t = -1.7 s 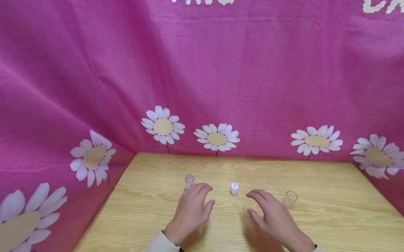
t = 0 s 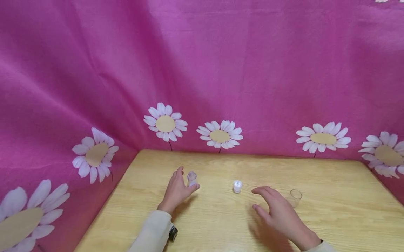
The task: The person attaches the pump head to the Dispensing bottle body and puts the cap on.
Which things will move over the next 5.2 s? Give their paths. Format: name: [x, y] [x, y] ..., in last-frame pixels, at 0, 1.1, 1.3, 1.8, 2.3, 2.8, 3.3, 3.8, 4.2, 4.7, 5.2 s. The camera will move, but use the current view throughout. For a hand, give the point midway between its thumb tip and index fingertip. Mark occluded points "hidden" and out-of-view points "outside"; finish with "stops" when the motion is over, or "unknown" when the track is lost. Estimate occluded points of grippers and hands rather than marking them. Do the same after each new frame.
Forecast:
clear plastic bottle body: [192, 178] [191, 178] [191, 178] [191, 178] [192, 178] [192, 178] [192, 178] [194, 178] [204, 177] [217, 183] [219, 185]

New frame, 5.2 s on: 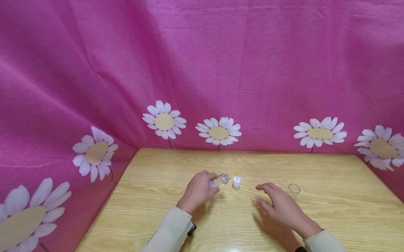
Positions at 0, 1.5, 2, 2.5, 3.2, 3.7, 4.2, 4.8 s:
right hand: [256, 191] [249, 180] [245, 179] [242, 176] [239, 178] [238, 179] [238, 182] [241, 179]

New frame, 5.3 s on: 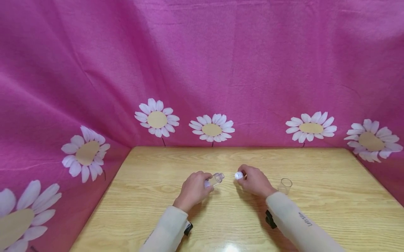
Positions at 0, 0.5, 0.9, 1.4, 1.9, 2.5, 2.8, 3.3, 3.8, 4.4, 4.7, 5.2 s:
white pump head: [239, 176] [241, 175] [243, 175] [245, 175] [247, 175] [249, 175] [249, 175] [249, 173] [249, 173] [248, 173] [247, 173] [244, 172]
right hand: [239, 175] [241, 174] [243, 174] [244, 174] [246, 173] [247, 172] [247, 172] [247, 171] [248, 171] [245, 171] stops

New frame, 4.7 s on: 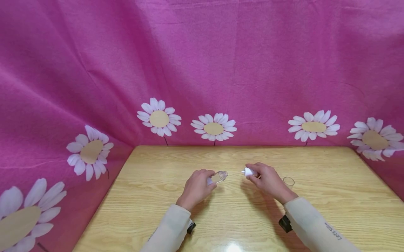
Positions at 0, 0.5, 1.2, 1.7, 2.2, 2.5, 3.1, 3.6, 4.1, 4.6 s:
white pump head: [249, 172] [245, 171] [241, 170] [238, 171] [239, 173] [236, 172] stops
right hand: [247, 169] [244, 170] [239, 168] [236, 169] [237, 171] [236, 169] [235, 167] stops

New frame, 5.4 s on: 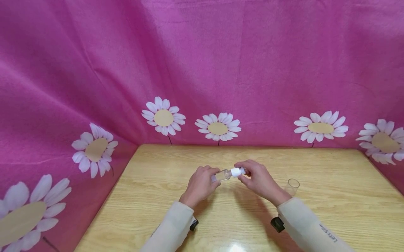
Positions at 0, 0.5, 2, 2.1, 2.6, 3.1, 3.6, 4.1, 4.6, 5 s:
white pump head: [237, 172] [234, 172] [234, 179] stops
right hand: [238, 169] [235, 170] [235, 176] [235, 176] [235, 180] [233, 175] [235, 173] [235, 176] [234, 174] [237, 177]

